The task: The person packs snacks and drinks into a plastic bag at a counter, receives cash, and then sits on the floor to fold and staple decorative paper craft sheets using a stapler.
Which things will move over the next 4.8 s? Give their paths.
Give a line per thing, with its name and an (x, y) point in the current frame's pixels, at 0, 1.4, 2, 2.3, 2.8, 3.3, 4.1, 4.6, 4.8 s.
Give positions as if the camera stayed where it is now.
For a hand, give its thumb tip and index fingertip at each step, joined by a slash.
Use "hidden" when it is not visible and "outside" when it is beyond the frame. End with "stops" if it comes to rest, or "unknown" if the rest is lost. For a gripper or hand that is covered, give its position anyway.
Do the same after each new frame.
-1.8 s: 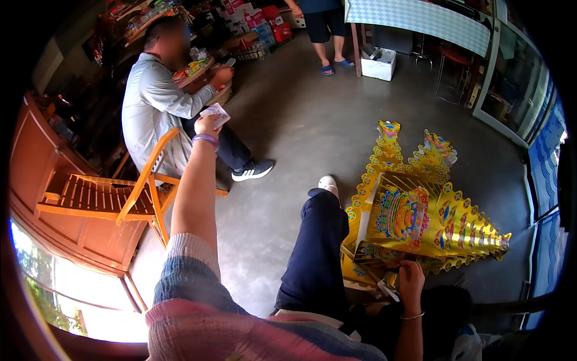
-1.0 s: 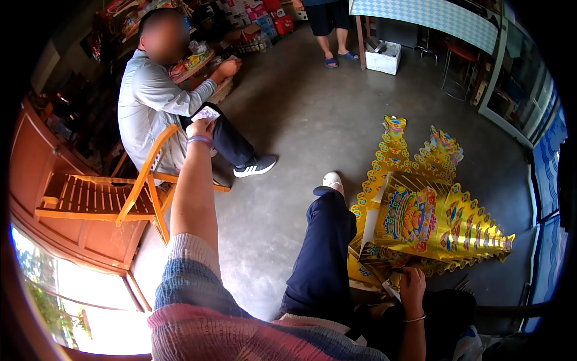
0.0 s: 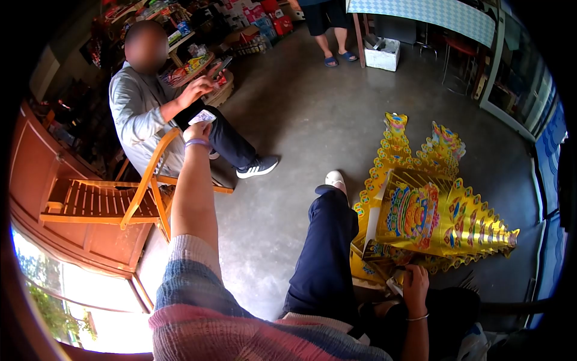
gold paper tower with pointed top: (436, 217) (439, 223) (441, 227) (438, 228) (435, 226) stops
white plier stapler: (394, 287) (394, 287) (394, 287) (394, 287) (405, 289) (432, 295) (432, 285) stops
left hand: (204, 120)/(200, 119) (380, 221)/(377, 217) (422, 254)/(421, 257) (418, 254)/(417, 256) (424, 257)/(422, 258) (426, 258)/(425, 258) stops
right hand: (408, 272)/(409, 270) (438, 257)/(435, 258) (433, 263)/(429, 263) (419, 283)/(426, 278) (409, 289)/(414, 289) (429, 298)/(423, 300) (426, 287)/(423, 292) stops

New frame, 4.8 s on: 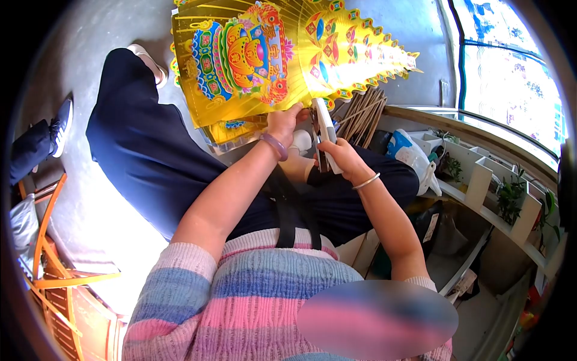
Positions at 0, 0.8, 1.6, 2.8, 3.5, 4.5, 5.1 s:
gold paper tower with pointed top: (288, 54) (298, 61) (303, 69) (425, 74) (296, 54) (294, 49) (296, 58)
white plier stapler: (325, 133) (319, 143) (316, 141) (318, 111) hidden hidden hidden
left hand: (301, 103)/(299, 98) (294, 115)/(294, 113) (290, 96)/(281, 86) (328, 39)/(369, 39) (197, 105)/(187, 97) (272, 118)/(268, 113) (270, 115)/(273, 119)
right hand: (319, 144)/(318, 147) (316, 158)/(316, 167) (312, 159)/(315, 162) (311, 132)/(313, 131) (295, 106)/(289, 108) (294, 108)/(289, 110) (292, 110)/(287, 113)

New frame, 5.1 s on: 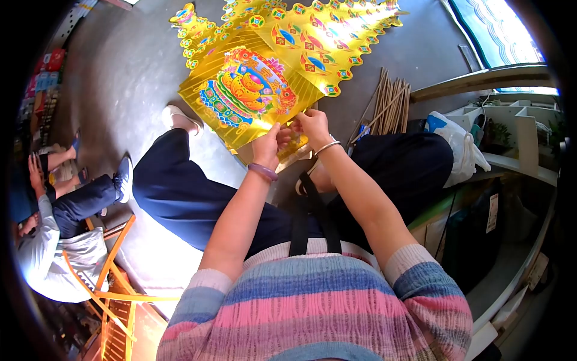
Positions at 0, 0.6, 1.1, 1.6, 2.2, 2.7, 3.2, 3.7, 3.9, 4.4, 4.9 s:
gold paper tower with pointed top: (281, 69) (279, 73) (277, 73) (278, 76) (281, 76) (294, 67) (294, 63) (295, 63) (297, 61) (294, 60) (298, 66)
left hand: (277, 123)/(282, 126) (277, 127)/(283, 127) (276, 127)/(281, 128) (276, 128)/(281, 127) (279, 127)/(283, 129) (293, 129)/(296, 131) (292, 126)/(294, 129) (286, 129)/(290, 135) (277, 134)/(281, 138) (268, 134)/(272, 140) (258, 137)/(257, 139)
right hand: (298, 114)/(296, 118) (297, 113)/(293, 116) (299, 104)/(292, 116) (296, 110)/(291, 117) (313, 102)/(309, 107) (333, 102)/(332, 108) (338, 95)/(334, 97) (341, 95)/(337, 100) (343, 95)/(339, 101) (321, 100)/(320, 108) (315, 103)/(314, 109)

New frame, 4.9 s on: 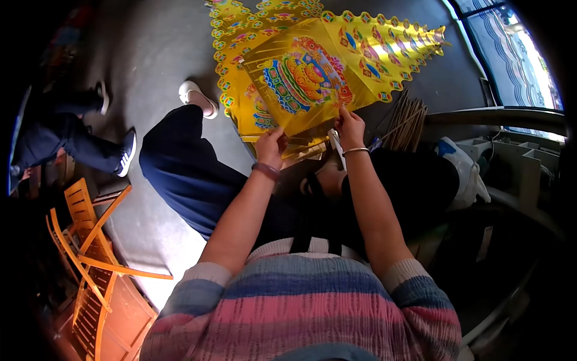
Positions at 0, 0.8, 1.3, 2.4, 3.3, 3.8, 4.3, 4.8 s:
white plier stapler: (336, 146) hidden hidden (334, 141) (306, 148) (306, 149) (307, 149) (312, 151)
left hand: (279, 128)/(279, 129) (295, 131)/(293, 130) (294, 129)/(292, 129) (297, 128)/(294, 127) (294, 123)/(296, 120) (296, 123)/(297, 121) (295, 123)/(297, 121) (288, 116)/(286, 114)
right hand: (342, 106)/(339, 112) (317, 121)/(317, 128) (317, 119)/(317, 128) (333, 149)/(346, 150) (322, 165)/(322, 166) stops

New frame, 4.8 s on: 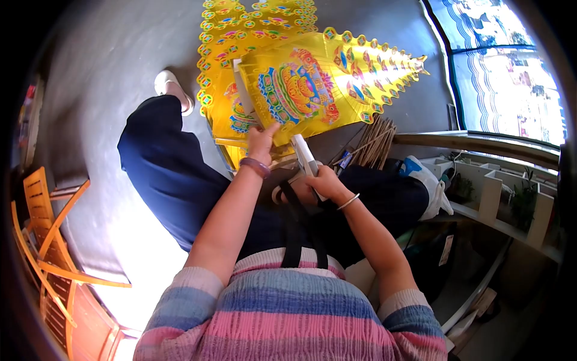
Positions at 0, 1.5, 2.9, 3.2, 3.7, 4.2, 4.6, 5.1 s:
gold paper tower with pointed top: (326, 81) (308, 79) (307, 85) (306, 86) (306, 86) (307, 88) (307, 81) (309, 79)
white plier stapler: (307, 163) (344, 151) (335, 147) (334, 147) (333, 148) (334, 153) (310, 151) (330, 152)
left hand: (277, 124)/(274, 122) (318, 122)/(317, 120) (319, 123)/(320, 122) (319, 123)/(319, 121) (319, 122)/(319, 122) (317, 121)/(317, 121) (289, 112)/(291, 114) (252, 55)/(235, 34)
right hand: (306, 180)/(307, 179) (339, 163)/(337, 166) (327, 156)/(328, 158) (328, 157)/(328, 161) (328, 159)/(329, 159) (329, 167)/(330, 169) (312, 162)/(324, 153) (324, 117)/(322, 115)

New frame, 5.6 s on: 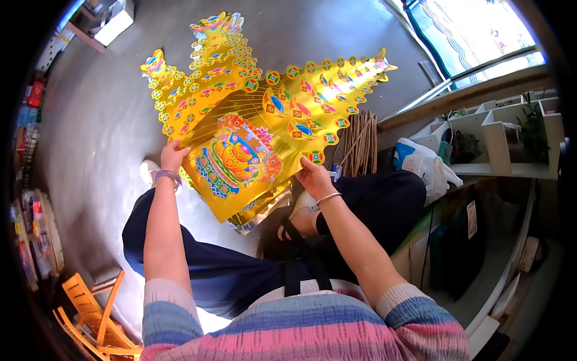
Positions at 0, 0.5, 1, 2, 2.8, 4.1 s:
gold paper tower with pointed top: (269, 135) (254, 66) (250, 116) (244, 109) (240, 109) (249, 127)
left hand: (188, 148)/(182, 142) (158, 99)/(160, 89) (251, 202)/(252, 199) (271, 177)/(271, 173) (259, 158)/(259, 152) (251, 204)/(254, 204)
right hand: (304, 157)/(301, 155) (300, 118)/(295, 114) (275, 154)/(274, 158) (282, 157)/(277, 159) (287, 159)/(287, 161) (285, 153)/(286, 161)

